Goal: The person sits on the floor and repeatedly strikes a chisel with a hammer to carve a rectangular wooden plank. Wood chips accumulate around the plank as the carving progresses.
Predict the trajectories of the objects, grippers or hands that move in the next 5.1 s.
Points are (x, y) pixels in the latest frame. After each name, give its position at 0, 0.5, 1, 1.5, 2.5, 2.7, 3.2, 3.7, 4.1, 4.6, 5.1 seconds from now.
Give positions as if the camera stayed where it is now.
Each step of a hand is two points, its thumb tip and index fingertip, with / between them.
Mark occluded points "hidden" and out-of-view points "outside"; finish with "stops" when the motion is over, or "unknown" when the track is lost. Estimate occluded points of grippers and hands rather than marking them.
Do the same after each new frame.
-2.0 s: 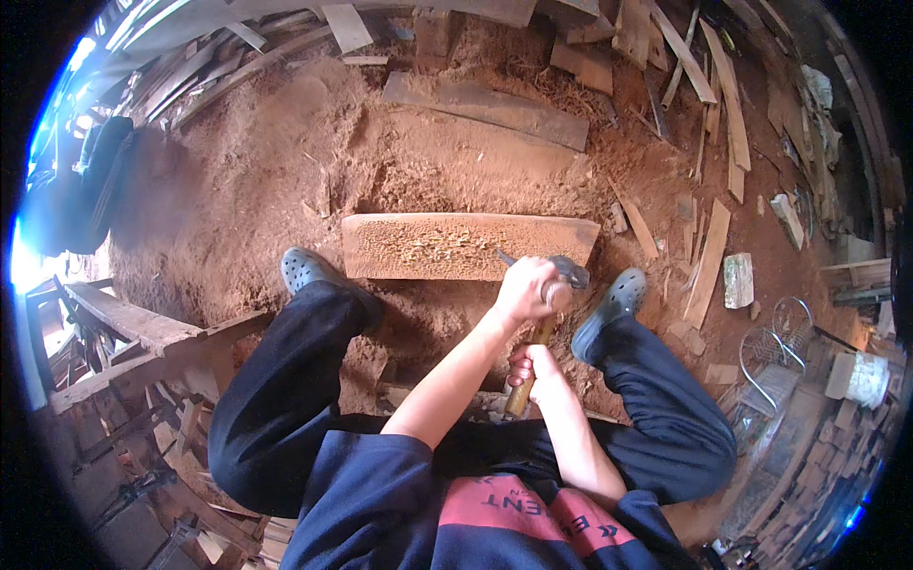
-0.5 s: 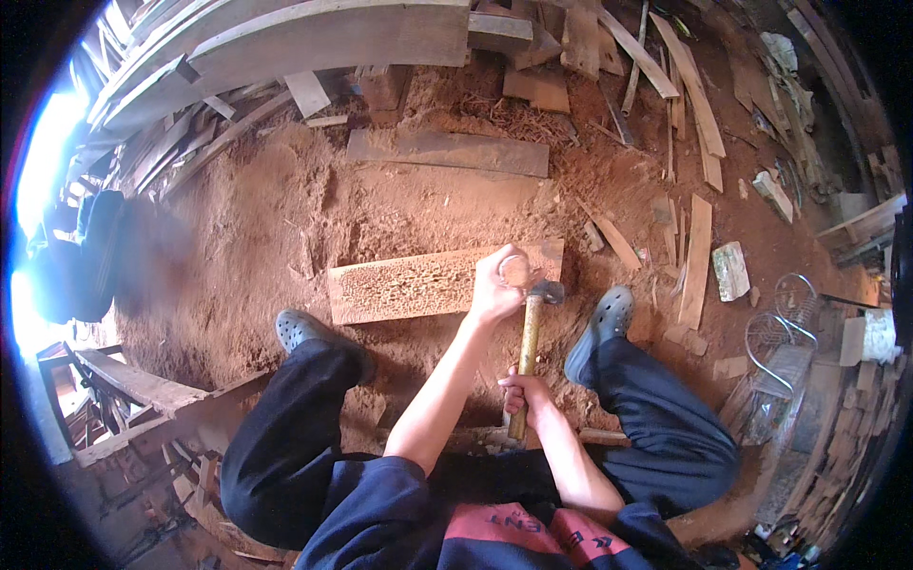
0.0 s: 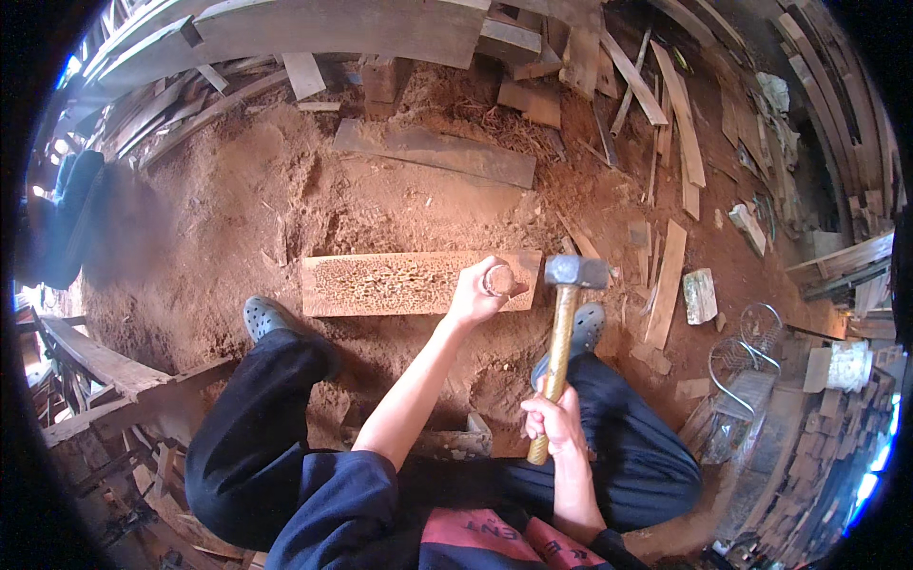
hammer with wooden handle: (562, 331) (521, 333) (732, 390) (696, 345) (579, 319) (723, 393) (549, 331) (523, 340) stops
chisel with wooden handle: (492, 279) (483, 286) (490, 280) (491, 283) (498, 282) (497, 284) (493, 283) (488, 273) (494, 293) (476, 267) (492, 290)
left hand: (524, 289)/(506, 280) (518, 291)/(506, 283) (511, 290)/(501, 280) (505, 290)/(500, 283) (507, 288)/(507, 279) (504, 291)/(503, 281) (502, 292)/(503, 283) (502, 281)/(500, 272) (512, 294)/(506, 288) (494, 274)/(489, 271) (521, 305)/(512, 297)
right hand: (525, 403)/(541, 394) (535, 408)/(544, 393) (586, 402)/(614, 406) (597, 396)/(616, 398) (561, 399)/(567, 386) (578, 399)/(597, 402) (510, 400)/(524, 391) (495, 381)/(511, 385) (487, 380)/(494, 382) (489, 384)/(497, 386) (488, 377)/(499, 378)

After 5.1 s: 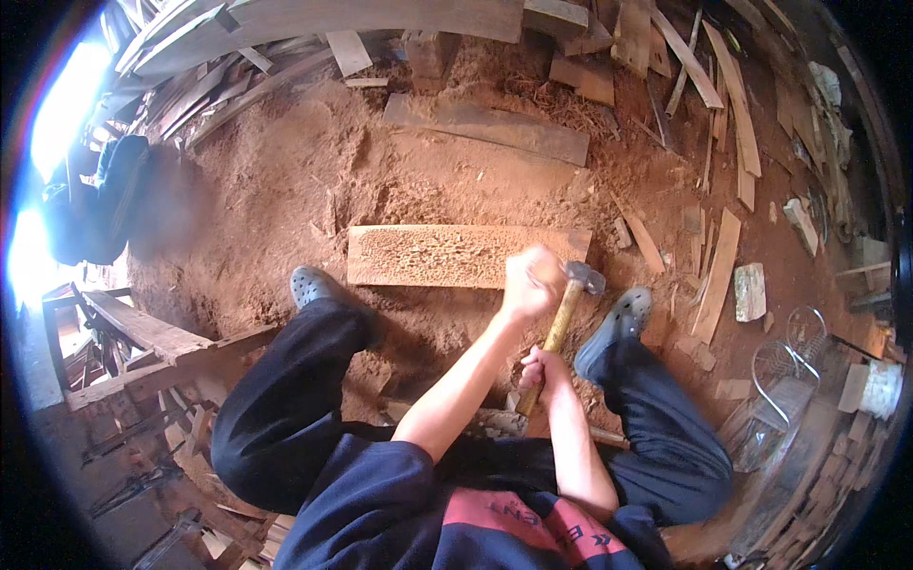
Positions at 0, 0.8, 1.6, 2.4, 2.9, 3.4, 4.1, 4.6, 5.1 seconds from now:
hammer with wooden handle: (562, 322) (574, 303) (732, 378) (502, 294) (502, 291) (611, 302) (536, 318) stops
chisel with wooden handle: (538, 268) (457, 250) (462, 257) (459, 248) (461, 253) (469, 249) (463, 252) stops
left hand: (567, 285)/(558, 277) (483, 251)/(467, 247) (477, 254)/(468, 254) (473, 244)/(466, 244) (480, 248)/(470, 244) (484, 248)/(475, 247) (477, 253)/(471, 251) stops
right hand: (529, 357)/(540, 359) (547, 379)/(558, 378) (547, 371)/(569, 373) (526, 357)/(531, 349) (523, 354)/(532, 355) (532, 351)/(541, 351) (511, 368)/(523, 358) (500, 371)/(510, 370) (500, 362)/(511, 366)

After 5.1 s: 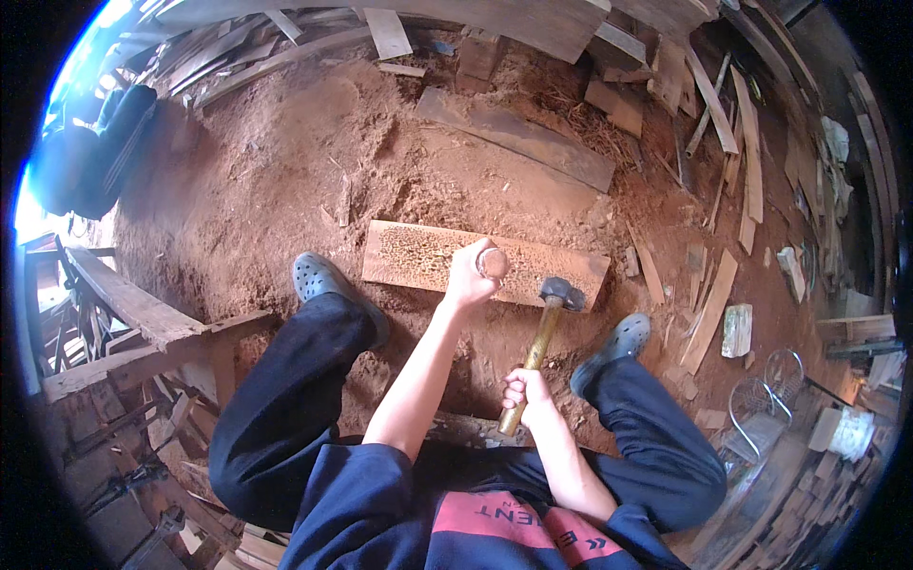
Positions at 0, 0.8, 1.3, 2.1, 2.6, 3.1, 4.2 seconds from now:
chisel with wooden handle: (486, 264) (491, 191) (484, 259) (487, 238) (477, 289) (485, 257) (521, 273)
left hand: (503, 268)/(496, 261) (506, 196)/(503, 194) (499, 247)/(494, 243) (501, 234)/(498, 226) (496, 275)/(488, 274) (515, 268)/(497, 254) (562, 288)/(541, 270)
right hand: (508, 376)/(518, 380) (510, 377)/(521, 369) (499, 378)/(513, 373) (498, 374)/(508, 373) (494, 369)/(490, 373) (513, 367)/(521, 370) (496, 364)/(506, 366)

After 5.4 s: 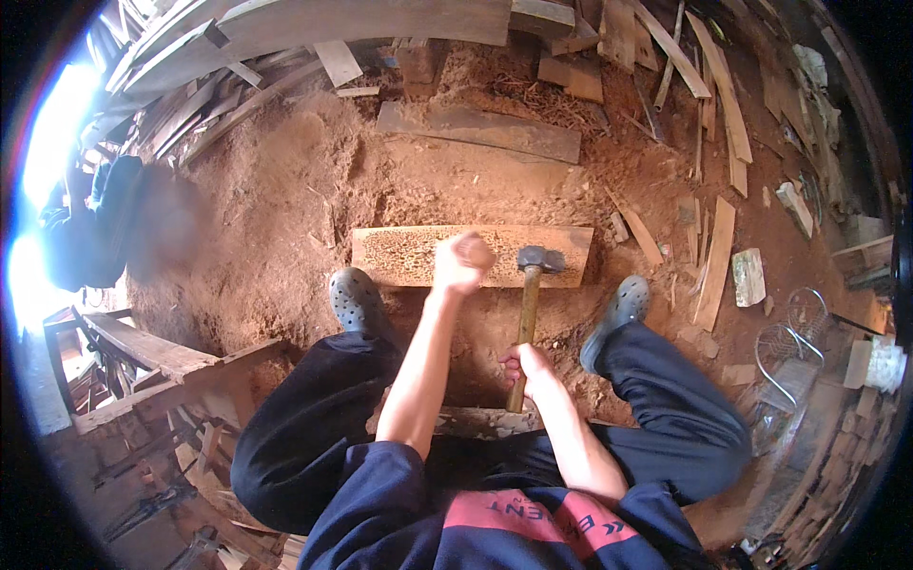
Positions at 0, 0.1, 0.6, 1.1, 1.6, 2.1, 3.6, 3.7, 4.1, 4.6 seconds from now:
hammer with wooden handle: (529, 309) (528, 311) (529, 311) (533, 304) (539, 311) (627, 287) (559, 297) (546, 298) (727, 333) (754, 331)
chisel with wooden handle: (469, 254) (485, 259) (421, 243) (444, 159) (518, 241) (533, 246) (529, 250) (553, 249) (545, 253) (535, 254)
left hand: (486, 258)/(480, 250) (490, 258)/(487, 252) (451, 239)/(445, 239) (510, 155)/(481, 148) (557, 246)/(536, 240) (561, 258)/(547, 247) (562, 257)/(557, 248) (562, 255)/(557, 245) (557, 257)/(551, 252) (554, 260)/(548, 257)
right hand: (505, 357)/(514, 358) (501, 358)/(512, 358) (500, 359)/(510, 356) (508, 350)/(521, 346) (523, 349)/(535, 346) (590, 366)/(604, 359) (573, 366)/(582, 361) (571, 371)/(579, 361) (604, 371)/(618, 375) (623, 369)/(644, 372)

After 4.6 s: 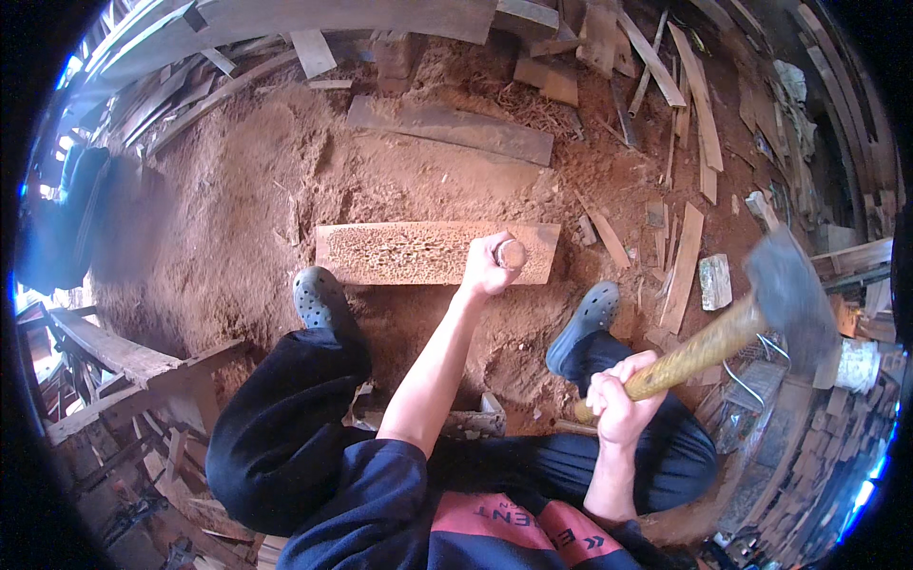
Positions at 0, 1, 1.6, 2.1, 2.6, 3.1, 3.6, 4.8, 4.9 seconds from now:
hammer with wooden handle: (728, 335) (535, 329) (532, 336) (597, 306) (548, 282) (557, 285) (548, 323) (561, 324) (584, 313)
chisel with wooden handle: (504, 255) (451, 233) (570, 256) (509, 236) (514, 237) (515, 236) (525, 245) (506, 243) (505, 241)
left hand: (522, 261)/(517, 258) (479, 236)/(466, 231) (594, 271)/(589, 248) (539, 245)/(522, 239) (544, 246)/(540, 235) (535, 247)/(529, 236) (543, 252)/(538, 242) (518, 246)/(512, 239) (517, 243)/(511, 236)
right hand: (595, 372)/(617, 375) (506, 373)/(516, 377) (505, 375)/(519, 370) (552, 379)/(566, 374) (556, 361)/(562, 358) (558, 361)/(562, 360) (522, 369)/(534, 366) (529, 384)/(541, 377) (544, 387)/(559, 380)

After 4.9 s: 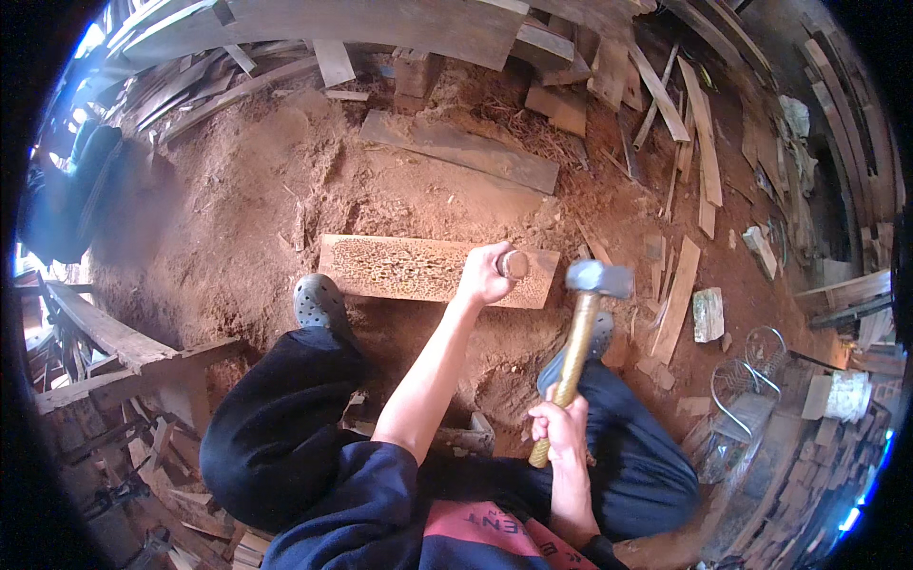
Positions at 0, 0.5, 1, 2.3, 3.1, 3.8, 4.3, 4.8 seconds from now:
hammer with wooden handle: (578, 339) (504, 315) (522, 305) (528, 348) (557, 330) (522, 318) (525, 345) (524, 346)
chisel with wooden handle: (506, 265) (511, 268) (487, 264) (498, 265) (474, 273) (465, 268) (427, 259) (480, 287)
left hand: (517, 268)/(512, 261) (512, 265)/(509, 258) (505, 266)/(501, 259) (523, 273)/(508, 262) (486, 273)/(480, 267) (477, 268)/(471, 261) (441, 259)/(434, 253) (494, 292)/(497, 281)
right hand: (534, 408)/(550, 402) (522, 392)/(532, 386) (523, 385)/(529, 383) (496, 391)/(507, 390) (512, 397)/(524, 396) (511, 392)/(516, 389) (494, 391)/(504, 384) (489, 390)/(498, 388)

